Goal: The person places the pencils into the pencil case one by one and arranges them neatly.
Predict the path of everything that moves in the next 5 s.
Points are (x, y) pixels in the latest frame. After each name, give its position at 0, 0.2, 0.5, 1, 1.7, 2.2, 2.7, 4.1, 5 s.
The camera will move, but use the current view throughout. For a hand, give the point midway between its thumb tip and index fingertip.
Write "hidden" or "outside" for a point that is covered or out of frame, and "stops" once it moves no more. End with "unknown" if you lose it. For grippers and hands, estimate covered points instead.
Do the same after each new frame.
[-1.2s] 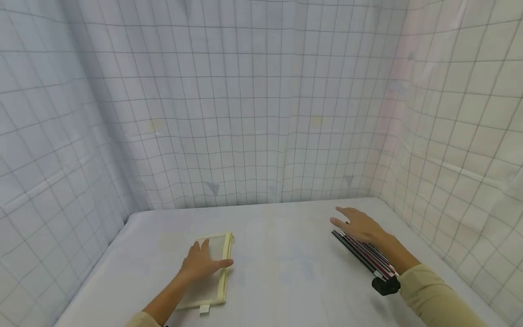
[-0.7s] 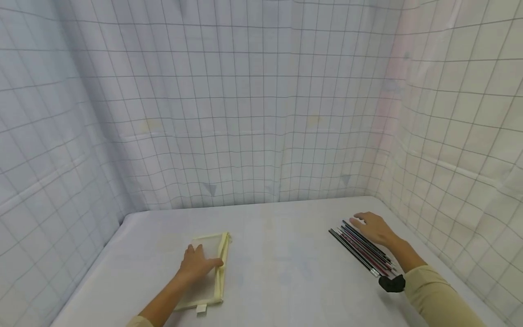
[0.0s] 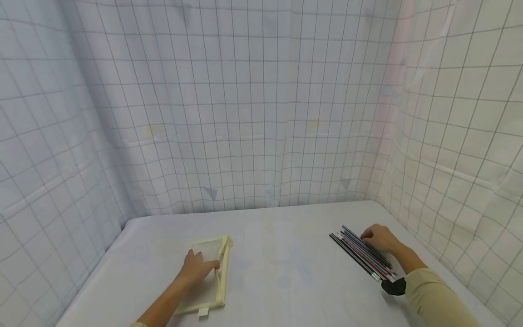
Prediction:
dark blue striped pencil: (366, 246) (367, 247) (369, 246) (365, 239) (348, 232) (337, 230) (326, 230) (285, 240) (255, 254)
right hand: (354, 239) (355, 239) (356, 238) (352, 233) (333, 226) (323, 224) (313, 224) (273, 234) (242, 248)

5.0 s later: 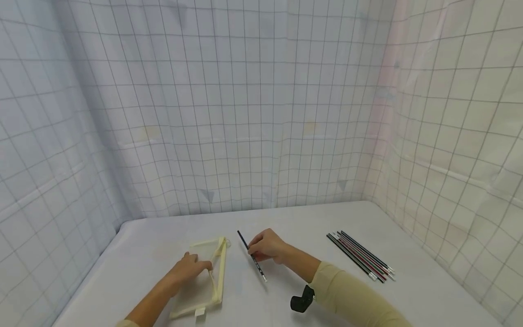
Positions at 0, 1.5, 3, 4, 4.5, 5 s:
dark blue striped pencil: (253, 256) (220, 268) (209, 270) stops
right hand: (240, 250) (209, 259) (214, 255) (238, 243) (250, 241) (262, 235)

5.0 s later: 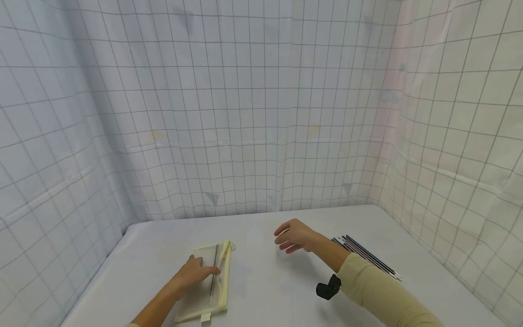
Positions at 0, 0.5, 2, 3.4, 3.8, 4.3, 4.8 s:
right hand: (267, 238) (284, 235) (332, 228) (357, 249) stops

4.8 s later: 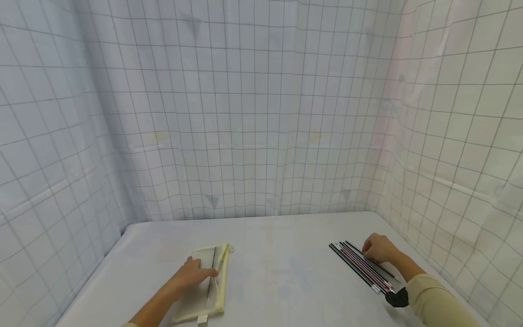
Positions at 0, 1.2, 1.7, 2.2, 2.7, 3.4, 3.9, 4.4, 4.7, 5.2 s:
black pencil with white tip: (373, 262) (362, 254) (350, 251) (338, 250) (325, 251) (304, 252) (290, 255) (280, 259) (274, 262) (261, 263)
right hand: (356, 254) (343, 241) (333, 240) (323, 240) (310, 241) (290, 243) (277, 246) (267, 248) (261, 251) (249, 253)

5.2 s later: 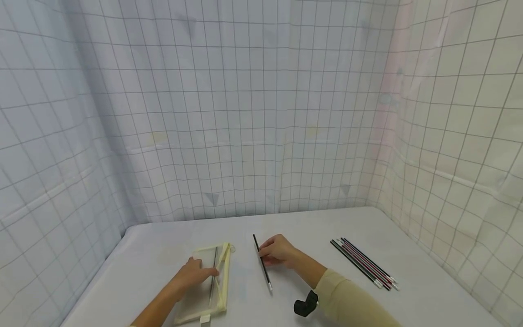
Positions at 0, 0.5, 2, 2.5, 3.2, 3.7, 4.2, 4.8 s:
black pencil with white tip: (262, 263) (247, 270) (211, 275) stops
right hand: (251, 253) (235, 259) (208, 263) (213, 262) (226, 255) (243, 251) (259, 247) (277, 241)

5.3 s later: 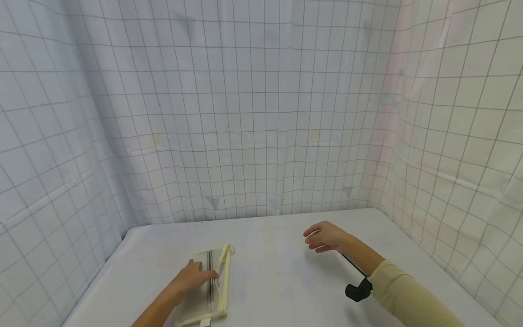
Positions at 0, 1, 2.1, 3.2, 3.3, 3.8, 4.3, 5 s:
dark striped pencil with white tip: hidden hidden (372, 264) (370, 254) (369, 253) (357, 251) (340, 248) (319, 249)
right hand: (297, 239) (336, 234) (356, 254) (352, 245) (351, 243) (341, 240) (325, 239) (304, 239)

